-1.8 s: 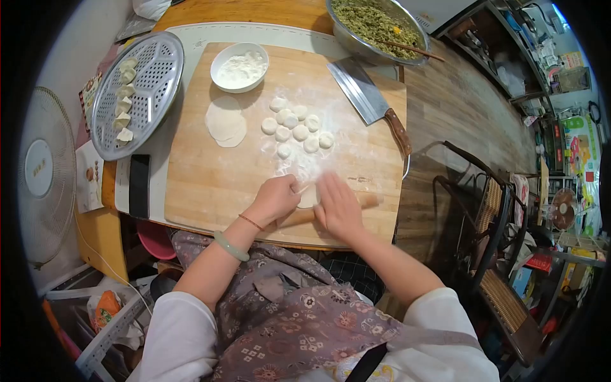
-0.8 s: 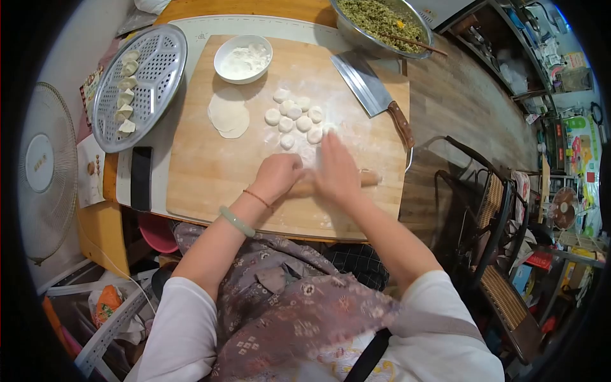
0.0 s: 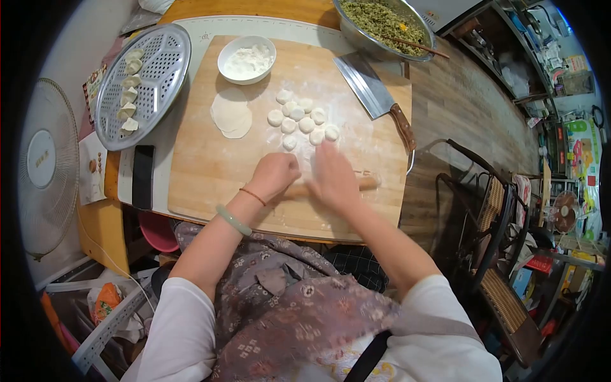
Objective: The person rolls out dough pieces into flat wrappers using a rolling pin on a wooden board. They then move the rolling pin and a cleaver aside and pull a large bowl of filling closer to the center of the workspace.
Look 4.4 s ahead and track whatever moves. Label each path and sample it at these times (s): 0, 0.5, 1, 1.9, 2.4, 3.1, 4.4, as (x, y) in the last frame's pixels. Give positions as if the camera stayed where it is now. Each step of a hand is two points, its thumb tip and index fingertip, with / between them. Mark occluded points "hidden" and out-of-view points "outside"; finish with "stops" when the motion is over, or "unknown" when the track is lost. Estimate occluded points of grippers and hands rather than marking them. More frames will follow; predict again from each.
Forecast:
wooden rolling pin: (327, 187) (324, 207) (321, 202) (320, 182) (318, 185) stops
round dough piece: (302, 181) (297, 188) (295, 187) (293, 183) (291, 183) (290, 178) (283, 183)
left hand: (295, 170)/(290, 170) (290, 177)/(284, 174) (285, 179)/(281, 176) (285, 176)/(281, 173) (285, 170)/(280, 165) (281, 175)/(275, 175) (278, 175)/(271, 172)
right hand: (308, 181)/(321, 148) (310, 217)/(316, 182) (307, 213)/(311, 180) (302, 183)/(310, 153) (301, 185)/(310, 155) (300, 191)/(307, 160) (296, 194)/(304, 161)

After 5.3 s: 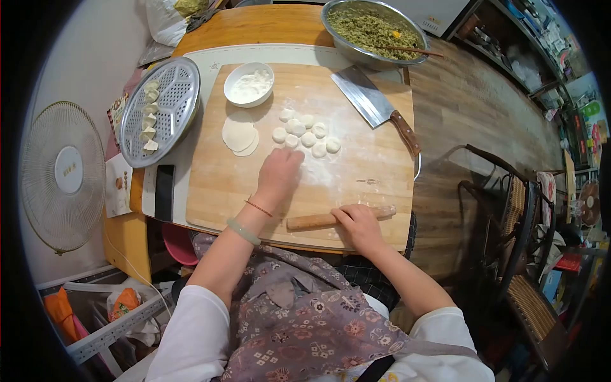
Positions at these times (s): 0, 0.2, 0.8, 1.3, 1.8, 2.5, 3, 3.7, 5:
wooden rolling pin: (341, 218) (344, 216) (345, 210) (338, 200) (334, 183) (333, 197) (331, 186) (330, 200) (326, 189)
round dough piece: (295, 167) (296, 169) (315, 197) (310, 194) (310, 195) (307, 193) (307, 191) (303, 190) (300, 186)
left hand: (295, 165)/(295, 157) (299, 177)/(298, 170) (312, 188)/(309, 189) (307, 190)/(302, 190) (304, 181)/(301, 182) (302, 186)/(296, 185) (303, 180)/(297, 179) (298, 187)/(292, 183) (295, 177)/(290, 173)
right hand: (342, 224)/(335, 211) (346, 223)/(340, 211) (333, 189)/(339, 165) (323, 179)/(327, 154) (317, 155)/(327, 129) (316, 190)/(322, 160) (312, 171)/(324, 141) (312, 201)/(316, 171) (307, 189)/(317, 159)

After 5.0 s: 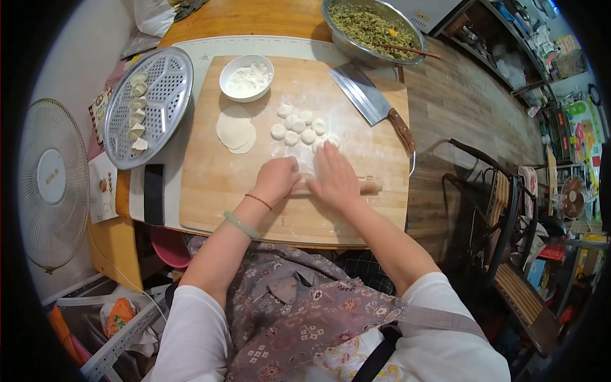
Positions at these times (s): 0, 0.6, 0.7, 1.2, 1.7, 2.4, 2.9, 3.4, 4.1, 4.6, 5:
wooden rolling pin: (329, 187) (327, 213) (327, 193) (327, 192) (325, 207) (323, 214) (325, 213) (346, 186) (344, 203) (337, 183) (335, 183)
round dough piece: (302, 184) (295, 197) (295, 196) (296, 190) (298, 192) (266, 164) (229, 123) stops
round dough piece: (278, 131) (278, 131) (278, 131) (278, 131) (278, 131) (278, 131) (276, 150) (323, 195) (320, 197) (317, 193) (314, 191)
left hand: (296, 175)/(290, 171) (288, 186)/(283, 182) (290, 185)/(285, 181) (291, 179)/(286, 176) (291, 183)/(286, 178) (256, 153)/(257, 148) (279, 155)/(277, 143) (322, 188)/(319, 184) (312, 192)/(309, 191) (312, 185)/(306, 185) (305, 185)/(301, 184)
right hand: (309, 188)/(320, 157) (316, 227)/(316, 197) (312, 199)/(316, 169) (309, 196)/(317, 164) (311, 216)/(316, 184) (310, 228)/(313, 203) (318, 221)/(313, 204) (332, 160)/(341, 135) (329, 190)/(336, 164) (317, 160)/(330, 130) (313, 162)/(325, 133)

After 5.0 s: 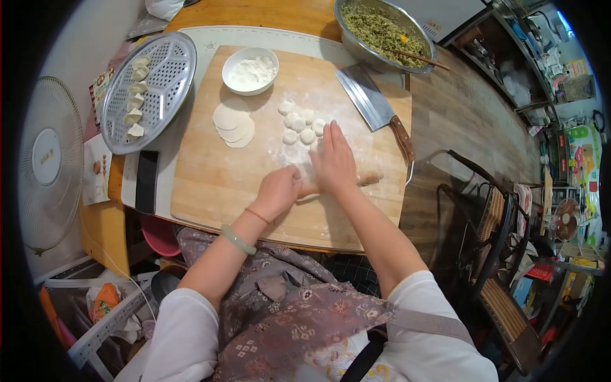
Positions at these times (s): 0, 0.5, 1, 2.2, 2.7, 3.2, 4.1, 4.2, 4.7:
wooden rolling pin: (330, 186) (331, 194) (331, 214) (326, 216) (323, 200) (320, 184) (328, 198) (327, 189) (323, 202)
round dough piece: (308, 193) (306, 190) (302, 199) (295, 197) (294, 192) (290, 188) (311, 199) (312, 196) (308, 189)
left hand: (300, 186)/(295, 184) (300, 183)/(296, 179) (296, 188)/(291, 185) (290, 189)/(284, 186) (285, 189)/(282, 183) (284, 181)/(280, 177) (307, 185)/(302, 182) (310, 180)/(304, 176) (302, 180)/(297, 177)
right hand: (310, 163)/(325, 135) (310, 177)/(324, 146) (311, 219)/(319, 185) (309, 228)/(315, 196) (302, 202)/(309, 171) (296, 187)/(302, 156) (323, 180)/(334, 154) (321, 168)/(334, 141) (316, 192)/(328, 162)

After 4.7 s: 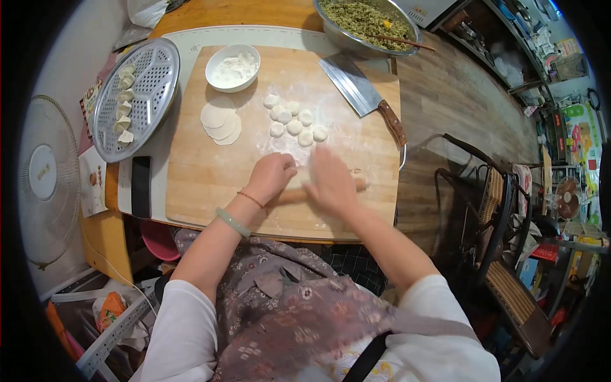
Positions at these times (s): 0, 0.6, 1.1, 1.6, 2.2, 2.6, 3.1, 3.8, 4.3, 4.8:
wooden rolling pin: (314, 192) (315, 198) (310, 183) (306, 189) (309, 208) (327, 203) (332, 177) (324, 170) (322, 183) (322, 199)
round dough piece: (299, 180) (291, 184) (285, 189) (280, 190) (217, 119) stops
round dough piece: (277, 129) (277, 129) (277, 129) (277, 129) (277, 129) (294, 154) (308, 168) (304, 180) (299, 179) (297, 181)
left hand: (292, 171)/(287, 168) (281, 178)/(277, 175) (276, 176)/(272, 175) (275, 178)/(269, 173) (257, 123)/(246, 104) (297, 159)/(292, 150) (302, 168)/(298, 166) (298, 167)/(292, 167) (292, 172)/(287, 169) (289, 176)/(285, 173)
right hand: (306, 182)/(316, 151) (307, 218)/(309, 186) (296, 188)/(303, 155) (294, 192)/(300, 161) (303, 218)/(304, 195) (323, 210)/(317, 197) (316, 151)/(323, 127) (308, 142)/(315, 117) (306, 161)/(315, 132) (310, 183)/(310, 158)

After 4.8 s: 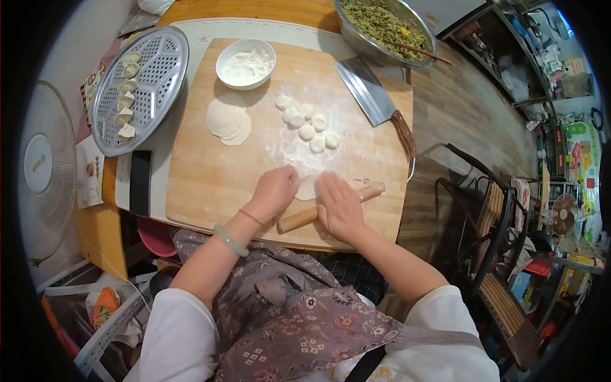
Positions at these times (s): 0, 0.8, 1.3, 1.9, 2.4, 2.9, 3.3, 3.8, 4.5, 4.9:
wooden rolling pin: (331, 208) (330, 208) (323, 189) (323, 205) (321, 202) (317, 180) (336, 214) (334, 212) (328, 200) (327, 200)
round dough piece: (306, 188) (304, 189) (297, 186) (297, 190) (294, 189) (286, 185) (309, 192) (307, 193) (301, 187) (299, 185)
left hand: (298, 183)/(294, 179) (293, 183)/(289, 181) (291, 180)/(286, 178) (289, 178)/(283, 176) (284, 181)/(279, 178) (282, 176)/(277, 172) (298, 184)/(293, 181) (299, 185)/(293, 182) (294, 173)/(291, 171) (291, 174)/(287, 170)
right hand: (319, 191)/(322, 165) (313, 204)/(317, 175) (304, 190)/(309, 159) (307, 212)/(310, 182) (303, 210)/(304, 180) (293, 184)/(300, 152) (328, 219)/(330, 196) (318, 213)/(324, 182) (309, 197)/(320, 166) (309, 199)/(321, 168)

